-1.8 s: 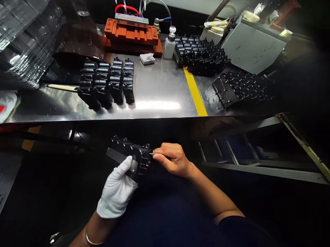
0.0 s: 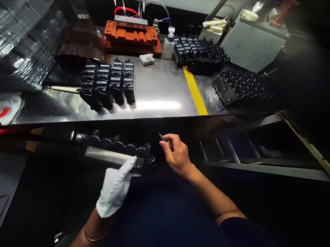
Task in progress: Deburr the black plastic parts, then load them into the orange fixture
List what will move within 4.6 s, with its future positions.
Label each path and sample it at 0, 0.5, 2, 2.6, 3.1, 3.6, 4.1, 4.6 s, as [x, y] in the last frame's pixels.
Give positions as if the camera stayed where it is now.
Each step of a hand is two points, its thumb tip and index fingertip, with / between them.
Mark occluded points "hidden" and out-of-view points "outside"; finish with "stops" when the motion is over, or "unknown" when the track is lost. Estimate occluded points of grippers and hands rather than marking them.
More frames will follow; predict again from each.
black plastic housing: [115, 152] [116, 154] hidden [125, 149] [145, 153] [144, 175] stops
thin deburring knife: [169, 144] [172, 153] [174, 150] [174, 159] [166, 154] [167, 157] [168, 167] [168, 163]
right hand: [160, 144]/[158, 140] [154, 151]/[156, 158] [157, 165]/[167, 163] [160, 178]/[165, 169] [147, 164]/[147, 143] [157, 158]/[148, 154] [159, 168]/[148, 160] [157, 164]/[147, 161]

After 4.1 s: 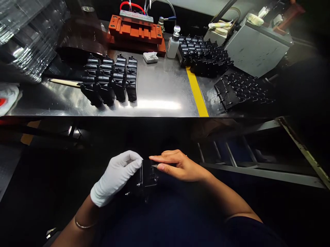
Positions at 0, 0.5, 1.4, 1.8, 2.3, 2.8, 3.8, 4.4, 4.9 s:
black plastic housing: [144, 176] [144, 176] [145, 174] [145, 174] [147, 174] [145, 173] [147, 174] [145, 168] [146, 168]
thin deburring knife: [168, 167] [168, 163] [167, 161] [167, 161] [171, 164] [169, 162] [171, 163] [170, 156] [170, 160]
left hand: [145, 159]/[140, 164] [145, 159]/[140, 165] [143, 159]/[141, 163] [143, 159]/[141, 163] [145, 159]/[141, 163] [142, 156]/[139, 160] [146, 159]/[143, 164] [141, 151]/[139, 156] [141, 148]/[138, 156]
right hand: [159, 168]/[147, 159] [157, 164]/[147, 160] [157, 159]/[160, 169] [157, 159]/[159, 170] [162, 164]/[167, 176] [159, 162]/[163, 172] [155, 190]/[174, 174] [150, 177]/[166, 167] [155, 175]/[166, 172]

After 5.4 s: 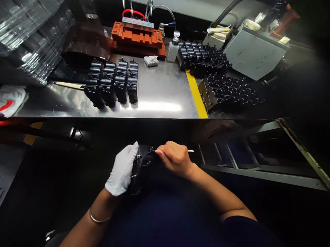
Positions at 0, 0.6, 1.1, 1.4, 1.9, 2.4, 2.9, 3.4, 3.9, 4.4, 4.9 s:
black plastic housing: [143, 168] [143, 169] [142, 168] [143, 167] [144, 169] [142, 170] [146, 164] [149, 121] [140, 81] stops
black plastic housing: [207, 95] [207, 95] [207, 95] [207, 95] [207, 95] [207, 95] [207, 95] [207, 95] [207, 95] [202, 102] [147, 133]
thin deburring knife: [172, 151] [173, 151] [171, 157] [171, 157] [166, 151] [168, 151] [170, 158] [169, 128] [170, 82] [218, 112] [178, 120]
left hand: [139, 142]/[140, 154] [141, 143]/[140, 156] [139, 143]/[139, 156] [139, 143]/[138, 156] [143, 142]/[142, 154] [139, 141]/[140, 153] [137, 147]/[136, 153] [134, 125]/[131, 121] [128, 140]/[129, 137] [160, 133]/[158, 132] [149, 137]/[149, 135]
right hand: [157, 151]/[158, 154] [158, 151]/[160, 154] [159, 159]/[159, 165] [157, 159]/[162, 168] [159, 151]/[160, 149] [157, 154]/[156, 152] [151, 187]/[168, 172] [154, 128]/[158, 114] [159, 78]/[162, 74] [204, 108]/[206, 107] [168, 113]/[167, 116]

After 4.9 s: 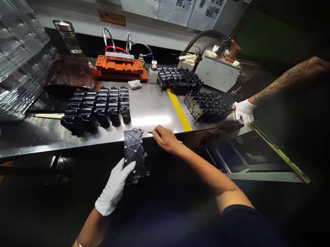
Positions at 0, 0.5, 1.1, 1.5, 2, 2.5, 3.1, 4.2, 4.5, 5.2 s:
black plastic housing: [135, 155] [133, 159] [133, 158] [133, 159] [132, 158] [132, 158] [133, 158] [134, 157] [136, 171] [128, 165]
thin deburring knife: [164, 137] [155, 135] [156, 135] [157, 135] [158, 135] [160, 141] [161, 143] [162, 151] [164, 143] [158, 168]
left hand: [136, 160]/[137, 156] [132, 165]/[134, 164] [132, 165]/[133, 165] [132, 165]/[133, 165] [132, 165]/[132, 165] [133, 165]/[132, 166] [132, 164]/[132, 164] [134, 163]/[134, 164] [133, 182]/[134, 178] [139, 177]/[136, 167]
right hand: [154, 132]/[154, 134] [141, 132]/[146, 134] [142, 133]/[147, 136] [142, 132]/[147, 135] [142, 133]/[147, 137] [143, 143]/[149, 146] [145, 143]/[149, 146] [146, 147]/[148, 153] [148, 146]/[151, 144] [146, 164]/[146, 165]

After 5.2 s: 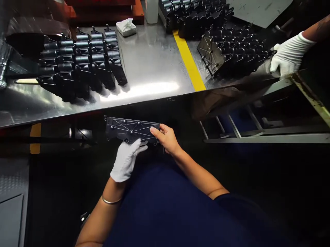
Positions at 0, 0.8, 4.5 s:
black plastic housing: [132, 130] [117, 136] [112, 133]
thin deburring knife: [164, 132] [159, 148] [160, 137]
left hand: [144, 141]/[141, 132] [125, 137]/[121, 135] [107, 137]/[116, 139]
right hand: [150, 128]/[152, 130] [151, 145]/[149, 149] [141, 143]/[140, 131]

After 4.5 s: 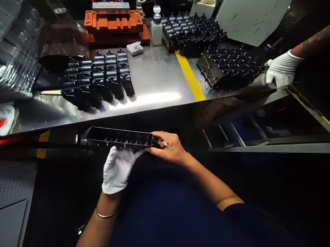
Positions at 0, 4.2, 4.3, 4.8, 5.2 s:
black plastic housing: [121, 139] [127, 185] [126, 187] [135, 174] [136, 163]
thin deburring knife: [164, 143] [169, 129] [167, 130] [161, 139] [164, 135]
left hand: [116, 142]/[124, 144] [131, 172]/[138, 169] [126, 168]/[135, 170] [138, 165]/[143, 153] [140, 154]/[140, 146]
right hand: [146, 149]/[146, 137] [156, 146]/[154, 144] [154, 142]/[152, 141] [148, 137]/[149, 142] [154, 135]/[150, 138]

